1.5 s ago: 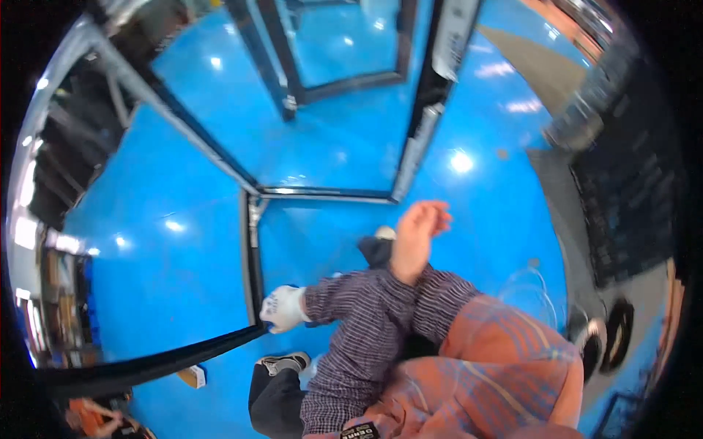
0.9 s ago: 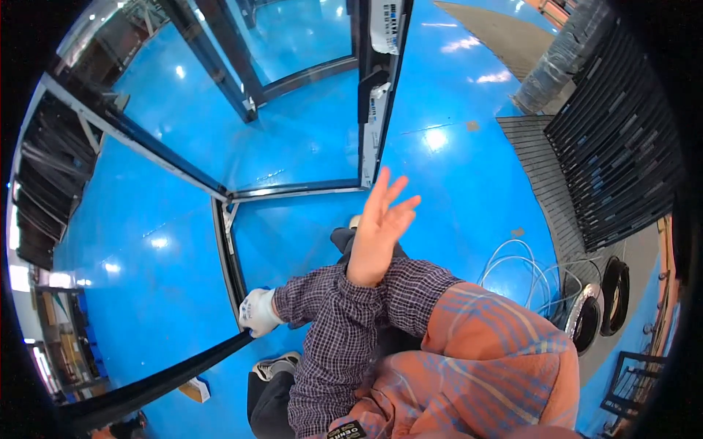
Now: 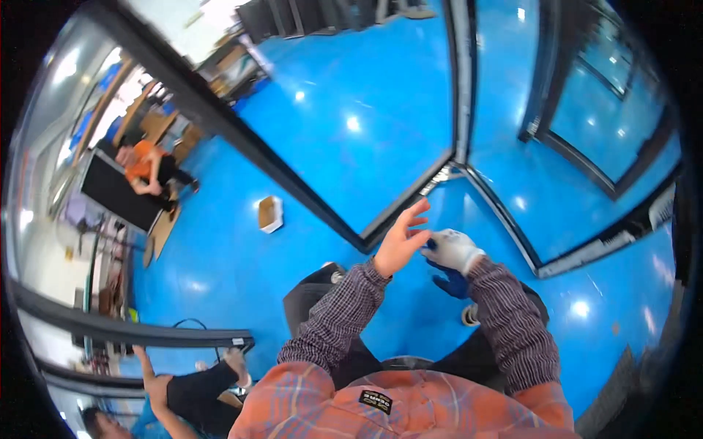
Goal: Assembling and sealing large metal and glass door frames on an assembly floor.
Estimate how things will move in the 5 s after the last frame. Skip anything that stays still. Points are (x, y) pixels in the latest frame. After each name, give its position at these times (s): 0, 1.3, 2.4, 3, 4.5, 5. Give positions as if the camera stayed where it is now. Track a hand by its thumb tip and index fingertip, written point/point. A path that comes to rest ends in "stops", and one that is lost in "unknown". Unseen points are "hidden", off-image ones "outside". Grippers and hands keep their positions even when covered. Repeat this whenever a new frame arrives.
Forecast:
left hand: (441, 234)/(441, 204) (448, 267)/(443, 255) (418, 257)/(424, 267) (419, 253)/(428, 258) (350, 301)/(352, 302) (399, 245)/(407, 247)
right hand: (429, 252)/(438, 248) (461, 272)/(464, 247) (449, 219)/(448, 218) (480, 204)/(476, 206) (461, 210)/(465, 202) (427, 254)/(432, 242)

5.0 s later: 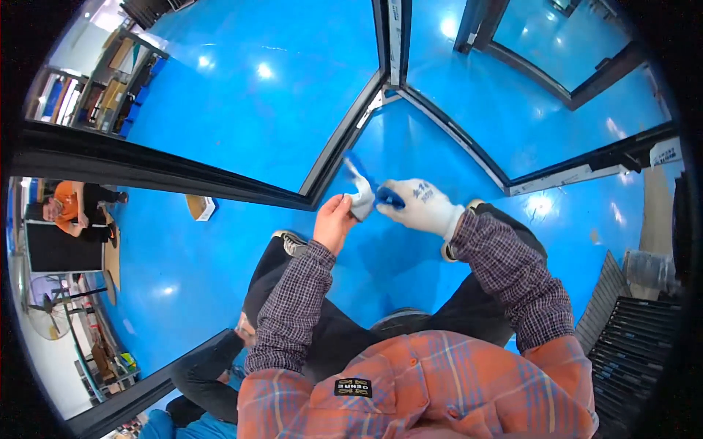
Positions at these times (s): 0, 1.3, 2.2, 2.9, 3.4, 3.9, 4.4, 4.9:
left hand: (344, 201)/(354, 199) (378, 187)/(390, 186) (342, 182)/(360, 164) (275, 173)/(286, 159) (254, 176)/(257, 155) (217, 187)/(205, 161) (234, 183)/(221, 166) (216, 173)/(199, 153)
right hand: (383, 208)/(385, 191) (374, 180)/(378, 180) (339, 234)/(331, 225) (337, 235)/(325, 214) (329, 239)/(319, 220) (330, 208)/(322, 194) (330, 231)/(311, 208) (335, 242)/(325, 225)

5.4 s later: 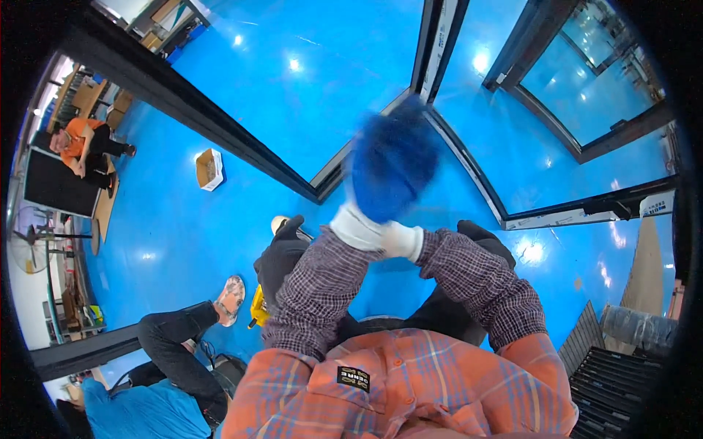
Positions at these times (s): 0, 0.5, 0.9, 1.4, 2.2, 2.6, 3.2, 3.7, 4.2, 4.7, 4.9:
yellow plastic parts bin: (259, 307) (259, 307) (259, 307) (259, 307) (259, 307) (259, 307) (278, 285) (276, 273) stops
black and yellow T-handle hex key: hidden hidden hidden (253, 322) (261, 315) (267, 335) (282, 291) (316, 200) (404, 216) (384, 217) (379, 221)
left hand: (362, 135)/(383, 109) (431, 313)/(435, 305) (386, 292)/(406, 265) (250, 334)/(255, 330) (261, 316)/(257, 316) (256, 323)/(263, 328) (262, 281)/(270, 285) (225, 256)/(236, 246) (265, 267)/(273, 269) (242, 297)/(238, 286) (257, 262)/(265, 254)
right hand: (347, 228)/(335, 220) (369, 267)/(346, 257) (362, 237)/(354, 227) (385, 226)/(393, 218) (407, 280)/(415, 275) (409, 264)/(413, 261) (354, 235)/(352, 212) (307, 193)/(299, 185) (397, 204)/(394, 200) (384, 215)/(387, 198) (373, 211)/(377, 193)

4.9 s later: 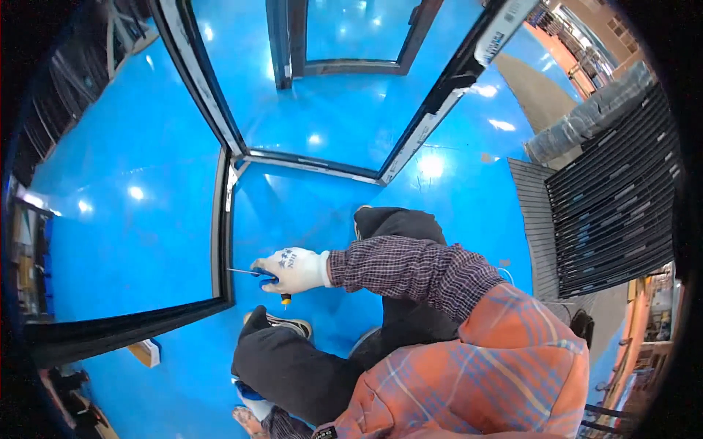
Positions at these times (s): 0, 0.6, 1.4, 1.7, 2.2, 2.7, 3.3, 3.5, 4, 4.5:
black and yellow T-handle hex key: (280, 285) (298, 251) (296, 220) (295, 228) (302, 240) (294, 234) (293, 240) (297, 240) (303, 236) (307, 247)
small silver metal fitting: hidden hidden hidden (232, 192) (235, 211) (231, 209) (231, 212) (228, 214) (232, 214) (242, 214)
left hand: (238, 386)/(237, 374) (238, 237)/(242, 224) (248, 226)/(251, 213) (238, 223)/(244, 211) (233, 210)/(240, 200) (226, 221)/(236, 203) (213, 227)/(227, 206) (214, 227)/(223, 207) (221, 227)/(223, 206) (247, 236)/(236, 208)
right hand: (267, 285)/(259, 266) (288, 252)/(288, 235) (281, 204)/(277, 207) (278, 209)/(278, 215) (278, 227)/(278, 231) (271, 222)/(269, 227) (263, 224)/(264, 239) (262, 223)/(264, 241) (265, 226)/(263, 248) (268, 226)/(265, 243)

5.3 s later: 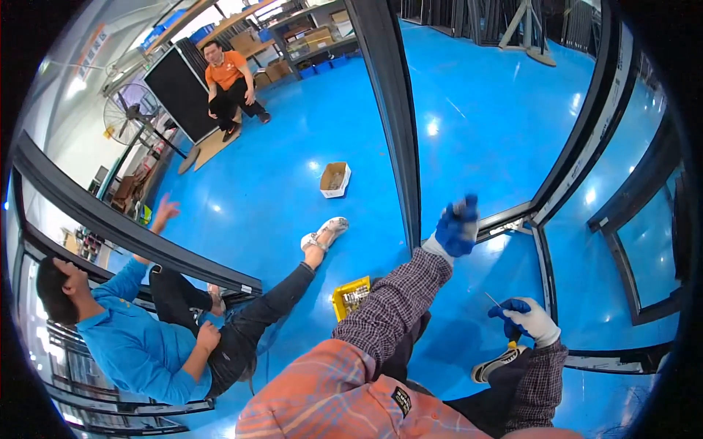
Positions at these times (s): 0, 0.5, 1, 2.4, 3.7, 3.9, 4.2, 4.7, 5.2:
black and yellow T-handle hex key: (512, 333) (521, 303) (516, 306) (501, 303) (501, 299) (500, 300) (501, 301) (506, 303) (513, 306)
small silver metal fitting: (469, 227) (505, 220) (518, 241) (525, 266) (520, 252) (518, 251) (509, 230) (517, 239) (519, 246)
left hand: (469, 213)/(485, 210) (493, 215)/(504, 211) (506, 236)/(518, 237) (517, 276)/(526, 254) (514, 264)/(521, 245) (511, 262)/(520, 243) (505, 240)/(510, 225) (507, 231)/(518, 233) (505, 239)/(518, 238)
right hand: (507, 315)/(500, 316) (524, 276)/(516, 271) (522, 277)/(517, 275) (509, 287)/(510, 281) (504, 284)/(506, 277) (503, 283)/(505, 277) (503, 282)/(505, 278) (515, 275)/(511, 273) (520, 270)/(511, 268)

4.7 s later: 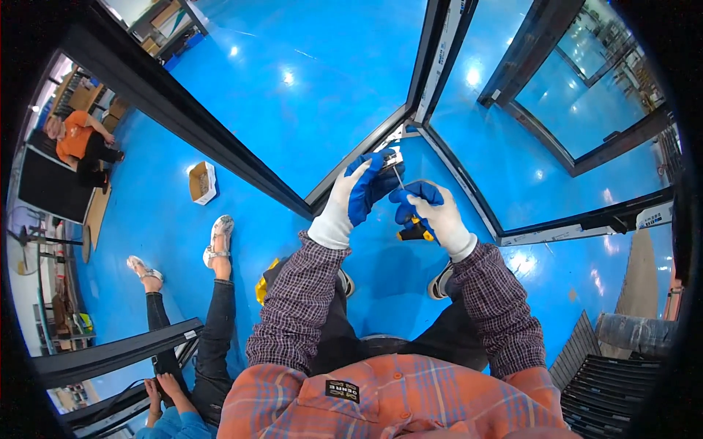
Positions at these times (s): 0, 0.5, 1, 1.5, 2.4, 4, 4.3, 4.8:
black and yellow T-handle hex key: (413, 230) (422, 233) (411, 230) (411, 222) (417, 191) (389, 198) stops
small silver metal fitting: (391, 158) (396, 165) (402, 180) (405, 176) (359, 156) (333, 160) (330, 156) (339, 160)
left hand: (373, 156)/(389, 151) (376, 166)/(392, 156) (408, 194)/(404, 167) (409, 194)/(399, 148) (367, 172)/(353, 148) (323, 144)/(342, 142) (318, 140)/(337, 140) (327, 142)/(346, 142)
right hand: (409, 197)/(402, 196) (410, 190)/(399, 193) (419, 201)/(412, 194) (407, 195)/(407, 182) (406, 207)/(399, 195) (395, 202)/(389, 174) (396, 193)/(383, 176) (392, 208)/(385, 189)

